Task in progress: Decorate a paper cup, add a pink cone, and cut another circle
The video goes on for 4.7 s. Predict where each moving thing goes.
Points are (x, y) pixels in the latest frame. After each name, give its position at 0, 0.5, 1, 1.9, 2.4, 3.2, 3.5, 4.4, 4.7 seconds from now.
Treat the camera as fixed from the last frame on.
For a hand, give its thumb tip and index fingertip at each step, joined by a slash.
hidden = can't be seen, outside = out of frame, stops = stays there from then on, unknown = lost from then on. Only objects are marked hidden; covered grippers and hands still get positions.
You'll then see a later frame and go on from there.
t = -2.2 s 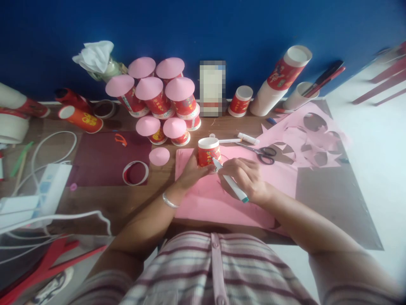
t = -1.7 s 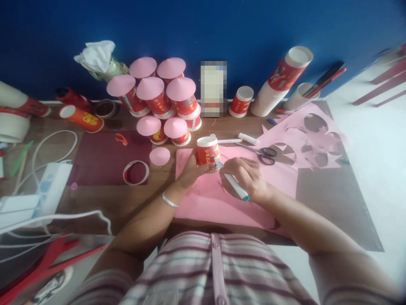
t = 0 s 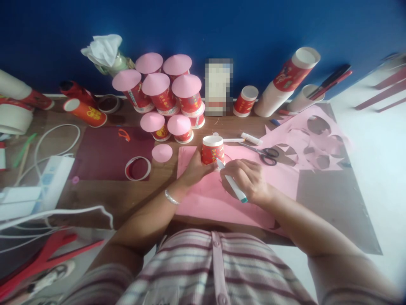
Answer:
left hand: (223, 163)/(215, 148) (226, 170)/(212, 151) (228, 171)/(214, 149) (227, 164)/(214, 150) (229, 169)/(215, 149) stops

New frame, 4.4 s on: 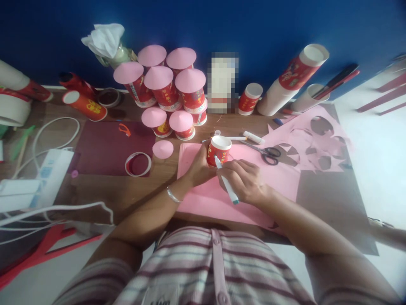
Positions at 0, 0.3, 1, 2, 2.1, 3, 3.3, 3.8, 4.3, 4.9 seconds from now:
white marker with teal end: (226, 181) (226, 182) (229, 186) (241, 181) (241, 181) (241, 179) (241, 178) (239, 178) (237, 182) (241, 177)
left hand: (230, 166)/(216, 147) (229, 166)/(216, 146) (229, 167)/(215, 147) (219, 159)/(217, 145) (219, 159)/(217, 145) (221, 160)/(216, 147) stops
right hand: (222, 174)/(218, 176) (222, 174)/(221, 178) (224, 176)/(222, 181) (230, 171)/(228, 172) (231, 170)/(228, 172) (232, 170)/(228, 169) (232, 170)/(227, 168) (233, 170)/(226, 168) (229, 171)/(224, 172) (232, 167)/(228, 166)

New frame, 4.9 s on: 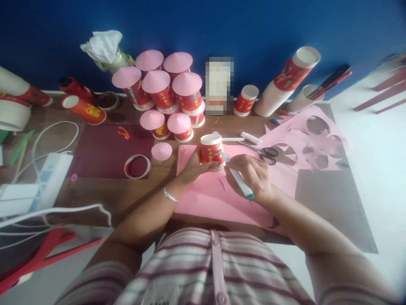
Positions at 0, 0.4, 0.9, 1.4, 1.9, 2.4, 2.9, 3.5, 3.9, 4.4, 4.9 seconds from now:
white marker with teal end: (238, 177) (237, 177) (232, 180) (232, 183) (239, 175) (238, 176) (233, 181) (229, 183) (233, 183) (238, 176) (234, 180)
right hand: (229, 168)/(225, 167) (229, 168)/(225, 168) (226, 173)/(220, 172) (226, 174)/(220, 174) (231, 166)/(227, 166) (230, 168)/(225, 166) (227, 173)/(220, 172) (223, 175)/(218, 176) (226, 174)/(221, 175) (230, 166)/(226, 166) (227, 172)/(221, 172)

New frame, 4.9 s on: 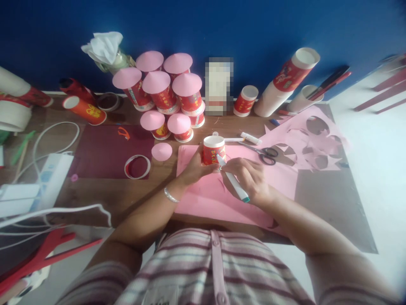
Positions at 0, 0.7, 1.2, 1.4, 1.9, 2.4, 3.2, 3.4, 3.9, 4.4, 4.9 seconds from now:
left hand: (221, 165)/(217, 147) (226, 168)/(216, 147) (226, 167)/(216, 148) (226, 166)/(218, 148) (226, 167)/(218, 148) (228, 170)/(216, 148) stops

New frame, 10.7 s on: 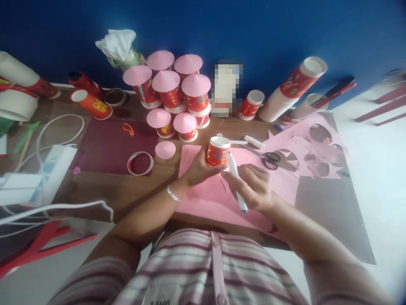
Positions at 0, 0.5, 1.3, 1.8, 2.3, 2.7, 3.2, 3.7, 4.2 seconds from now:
white marker with teal end: (237, 182) (247, 155) (241, 158) (235, 161) (240, 160) (239, 160) (261, 164) (260, 144) (245, 176)
large pink paper sheet: (233, 193) (233, 193) (233, 193) (233, 193) (233, 193) (233, 193) (239, 199) (241, 197) (232, 200)
left hand: (230, 167)/(218, 150) (226, 164)/(223, 150) (218, 161)/(222, 149) (227, 163)/(219, 144) (228, 163)/(223, 146) (228, 162)/(222, 144) (217, 159)/(220, 149) (222, 160)/(222, 148) (227, 162)/(215, 148)
right hand: (232, 176)/(223, 175) (237, 158)/(235, 148) (236, 159)/(229, 155) (225, 165)/(225, 159) (232, 164)/(228, 158) (230, 163)/(228, 154) (249, 154)/(243, 148) (254, 135)/(244, 131) (232, 165)/(230, 165)

